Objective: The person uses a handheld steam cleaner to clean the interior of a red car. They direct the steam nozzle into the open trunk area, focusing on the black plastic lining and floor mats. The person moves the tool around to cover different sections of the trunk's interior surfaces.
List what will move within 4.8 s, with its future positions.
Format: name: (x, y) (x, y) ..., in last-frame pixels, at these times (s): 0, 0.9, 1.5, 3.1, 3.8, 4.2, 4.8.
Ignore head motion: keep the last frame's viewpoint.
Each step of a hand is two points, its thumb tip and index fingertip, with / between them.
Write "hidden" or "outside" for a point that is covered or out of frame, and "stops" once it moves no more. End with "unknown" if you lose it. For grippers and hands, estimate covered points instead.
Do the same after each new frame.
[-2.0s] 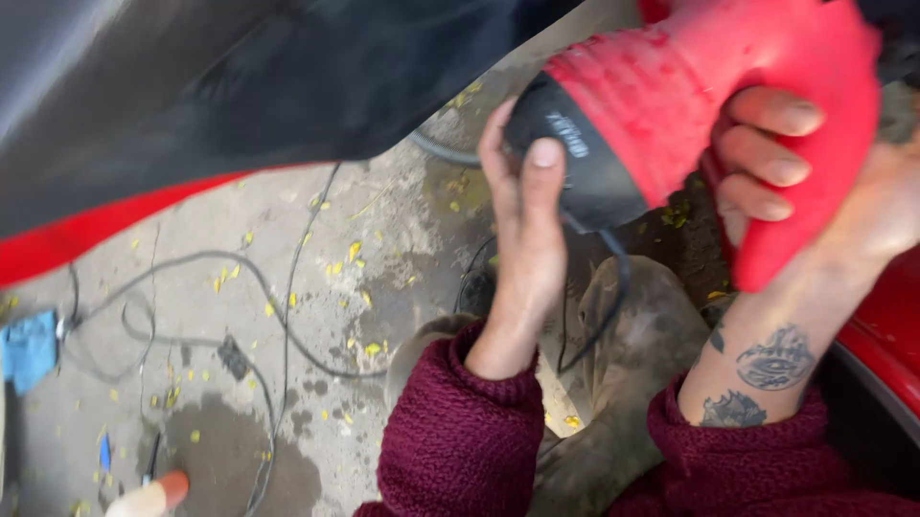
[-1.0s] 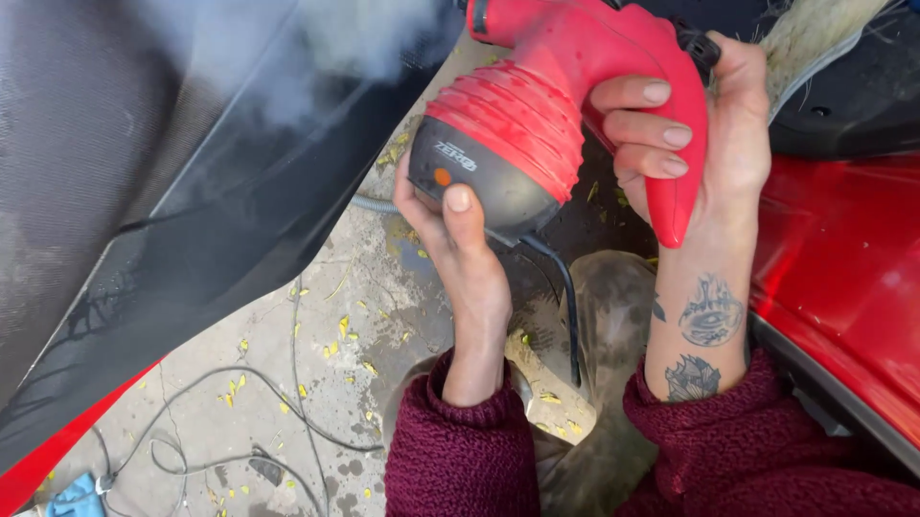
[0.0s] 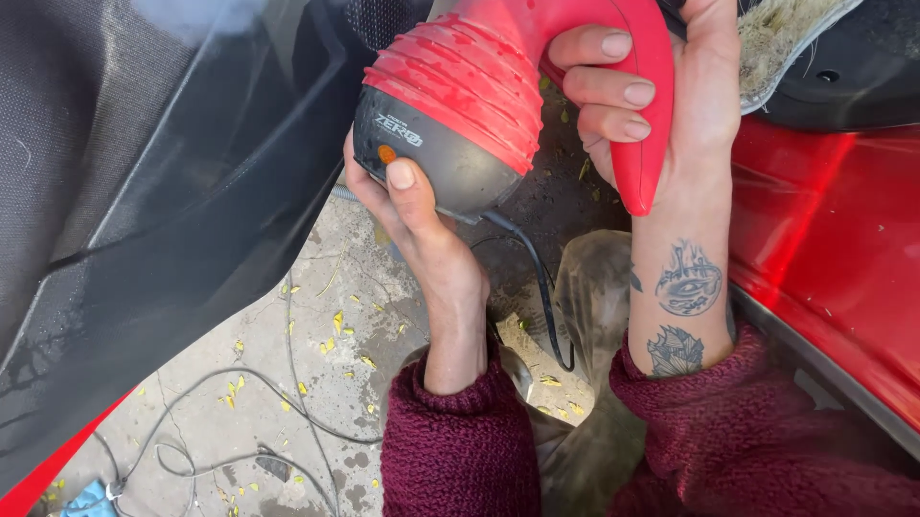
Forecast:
red handheld steam cleaner: (486, 50) (521, 81) (512, 101) (500, 145) (500, 151) (502, 156) (508, 158)
left hand: (393, 169)/(362, 119) (429, 202)/(390, 153) (427, 193)/(397, 152) (411, 234)/(420, 195) (404, 241)/(437, 203) stops
right hand: outside/(630, 18) (705, 10)/(645, 48) (701, 43)/(639, 83) (700, 84)/(619, 125) (676, 91)/(606, 130) (673, 97)/(594, 134) (685, 106)/(608, 141)

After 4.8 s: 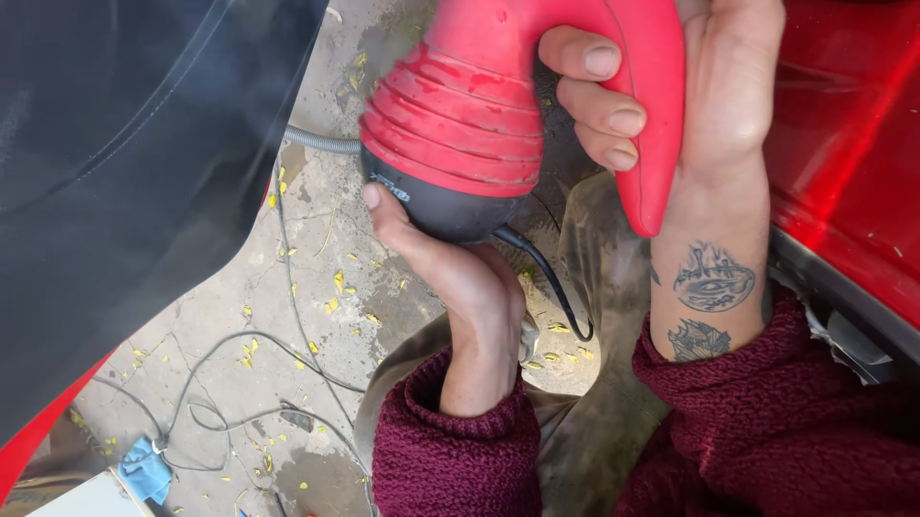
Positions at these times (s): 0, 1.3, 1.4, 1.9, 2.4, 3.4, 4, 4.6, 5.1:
red handheld steam cleaner: (474, 69) (474, 66) (477, 71) (479, 68) (454, 47) outside outside outside outside
left hand: (359, 201)/(398, 134) (347, 215)/(381, 126) (350, 207)/(395, 124) (360, 203)/(398, 131) (325, 198)/(370, 115) (336, 121)/(390, 49) outside outside outside
right hand: outside/(612, 18) outside/(617, 16) outside/(615, 15) outside outside outside outside outside outside

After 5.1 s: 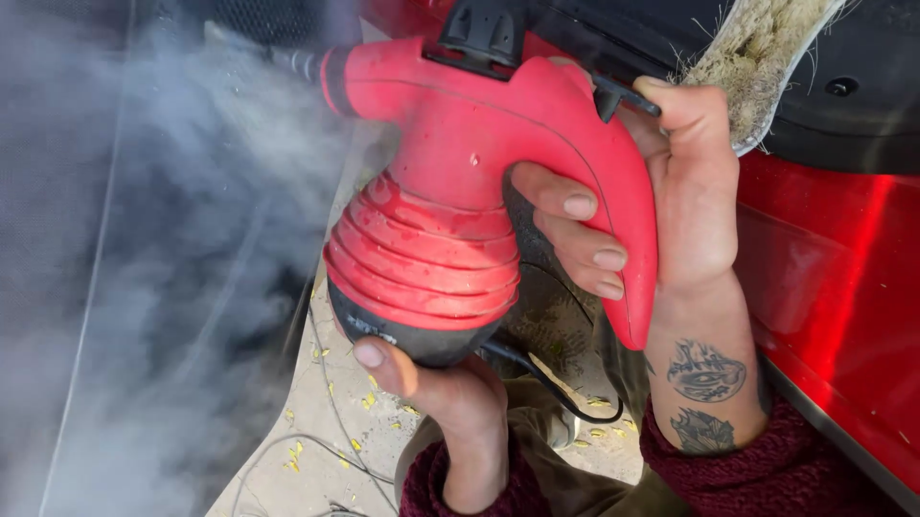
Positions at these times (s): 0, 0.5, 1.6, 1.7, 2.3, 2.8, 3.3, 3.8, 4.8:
red handheld steam cleaner: (448, 180) (452, 174) (453, 185) (450, 185) (478, 176) (483, 170) (464, 173) (454, 189) (494, 196)
left hand: (357, 356)/(368, 260) (359, 339)/(361, 248) (366, 365)/(348, 263) (368, 369)/(350, 264) (358, 304)/(399, 225) (356, 289)/(393, 228) (353, 325)/(356, 242) (366, 348)/(382, 255) (391, 295)/(422, 242)
right hand: (659, 83)/(547, 120) (674, 77)/(562, 94) (654, 91)/(541, 129) (651, 90)/(543, 141) (680, 98)/(567, 123) (668, 93)/(562, 109) (659, 101)/(544, 110) (650, 101)/(550, 140) (642, 129)/(554, 148)

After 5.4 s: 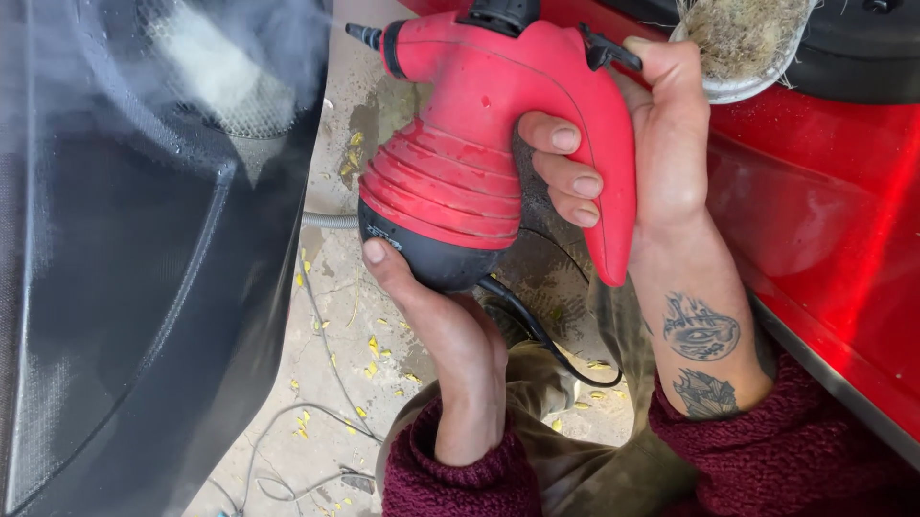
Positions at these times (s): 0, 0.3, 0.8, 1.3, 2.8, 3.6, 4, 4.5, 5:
red handheld steam cleaner: (467, 132) (465, 129) (469, 146) (477, 155) (472, 151) (462, 166) (459, 169) (444, 175) (444, 172)
left hand: (363, 250)/(394, 193) (356, 246)/(381, 191) (375, 260)/(374, 215) (382, 267)/(381, 225) (377, 278)/(394, 225) (375, 287)/(377, 234) (379, 284)/(381, 239) (375, 293)/(390, 239) (372, 306)/(392, 247)
right hand: (653, 33)/(557, 69) (648, 44)/(545, 70) (637, 62)/(543, 91) (636, 75)/(548, 96) (652, 62)/(553, 85) (632, 80)/(535, 106) (627, 76)/(541, 108) (613, 66)/(524, 109) (615, 68)/(514, 109)

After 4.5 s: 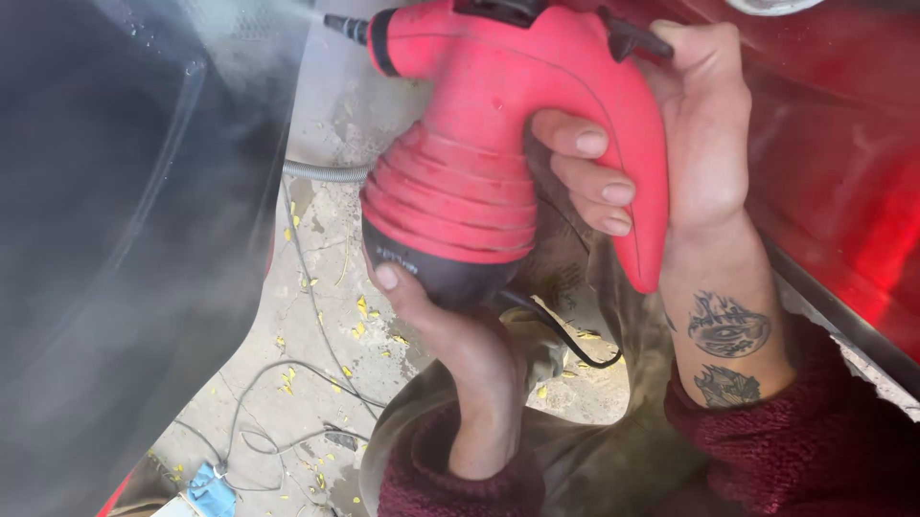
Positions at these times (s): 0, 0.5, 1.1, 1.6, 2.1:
red handheld steam cleaner: (471, 132) (471, 129) (453, 158) (452, 163) (466, 171)
left hand: (384, 263)/(400, 203) (379, 277)/(401, 212) (384, 278)/(432, 214) (382, 301)/(414, 229) (383, 300)/(424, 231)
right hand: (689, 11)/(576, 58) (696, 11)/(566, 56) (644, 44)/(533, 108) (661, 39)/(550, 100) (667, 65)/(547, 131)

